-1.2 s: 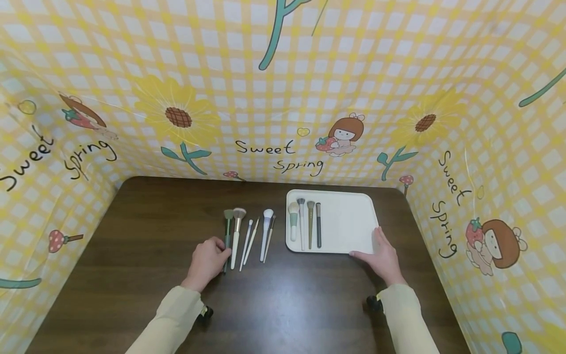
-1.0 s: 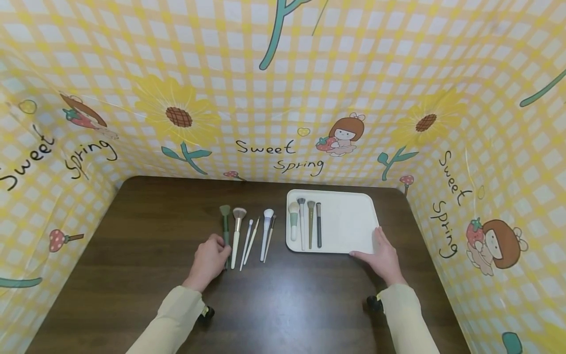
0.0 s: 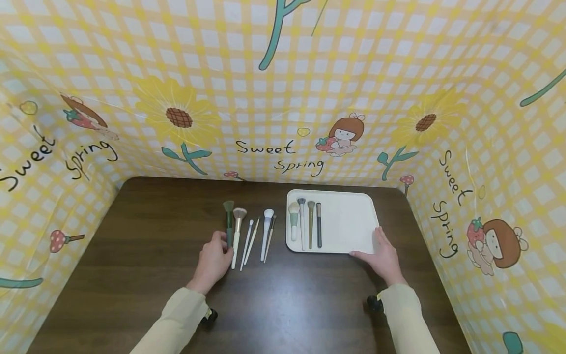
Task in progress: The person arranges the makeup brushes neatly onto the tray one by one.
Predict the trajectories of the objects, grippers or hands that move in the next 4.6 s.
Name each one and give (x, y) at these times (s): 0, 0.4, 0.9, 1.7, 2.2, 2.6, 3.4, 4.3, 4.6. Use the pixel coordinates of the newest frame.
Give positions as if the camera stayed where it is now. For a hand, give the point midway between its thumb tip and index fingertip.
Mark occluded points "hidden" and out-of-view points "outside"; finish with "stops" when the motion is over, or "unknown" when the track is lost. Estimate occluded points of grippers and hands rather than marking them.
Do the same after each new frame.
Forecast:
dark green makeup brush: (230, 233) (234, 231) (242, 230) (251, 231) (260, 229) (267, 227) (281, 225) (297, 226) (300, 225)
left hand: (221, 241) (225, 239) (232, 238) (240, 239) (249, 238) (256, 236) (270, 228) (285, 230) (288, 229)

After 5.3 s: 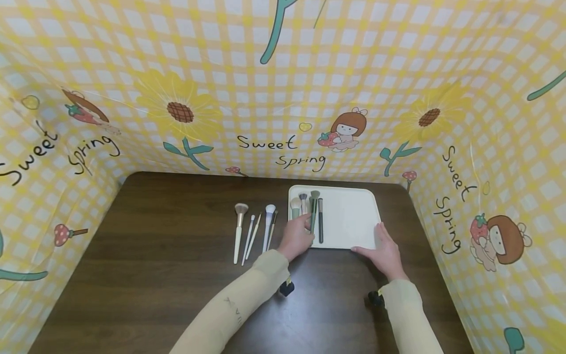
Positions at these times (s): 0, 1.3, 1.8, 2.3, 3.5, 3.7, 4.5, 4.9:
dark green makeup brush: (312, 219) (330, 215) stops
left hand: (301, 223) (320, 220) (320, 227) (319, 230) (319, 230) (319, 231) (318, 230) (317, 227)

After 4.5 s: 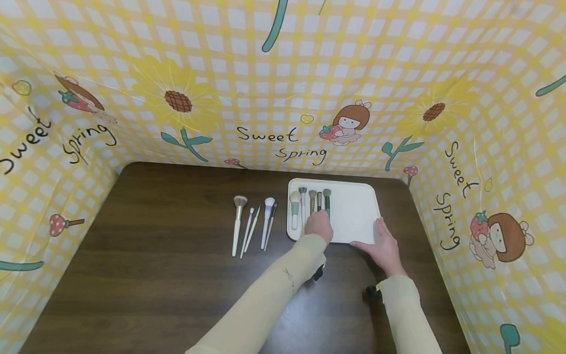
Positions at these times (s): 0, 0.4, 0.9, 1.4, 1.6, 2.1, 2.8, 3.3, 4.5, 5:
left hand: (317, 224) (317, 222) (318, 211) (311, 206) (308, 209) (299, 207) (282, 206) (268, 207) (236, 215) (230, 221)

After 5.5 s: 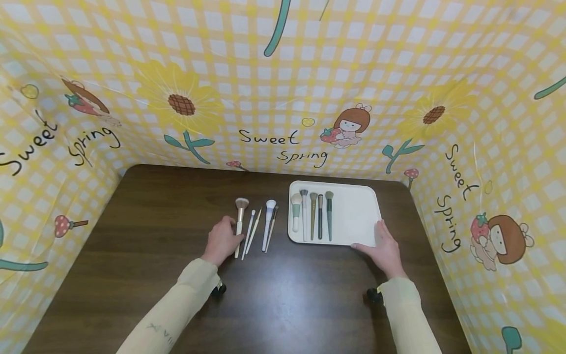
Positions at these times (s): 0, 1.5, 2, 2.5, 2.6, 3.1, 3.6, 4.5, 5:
large cream brush with gold ferrule: (239, 228) (236, 213) (239, 210) (250, 210) (252, 210) (264, 211) (275, 211) (287, 210) (294, 209)
left hand: (230, 229) (229, 221) (232, 217) (241, 219) (243, 220) (253, 222) (262, 222) (276, 221) (283, 221)

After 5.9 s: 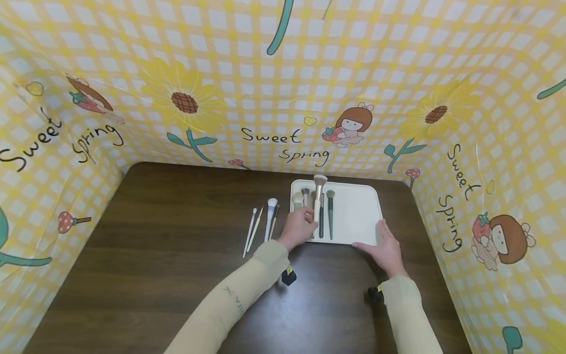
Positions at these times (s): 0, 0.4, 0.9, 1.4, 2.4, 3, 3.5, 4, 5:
large cream brush with gold ferrule: (317, 206) (332, 209) (337, 208) (343, 213) stops
left hand: (307, 218) (321, 220) (327, 218) (331, 218) (332, 231) (328, 230) (331, 219) (325, 208) (290, 196)

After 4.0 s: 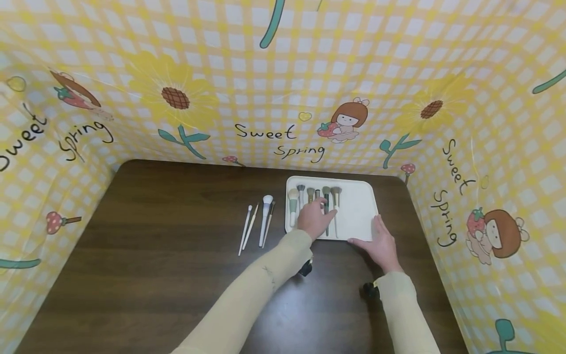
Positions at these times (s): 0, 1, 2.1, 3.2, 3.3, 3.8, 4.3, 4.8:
thin white eyeshadow brush: (245, 230) (245, 230) (245, 230) (245, 230) (243, 229) (244, 225) (252, 210) (256, 208)
left hand: (320, 205) (285, 193) (237, 208) (234, 226) (234, 226) (237, 223) (244, 211) (248, 209)

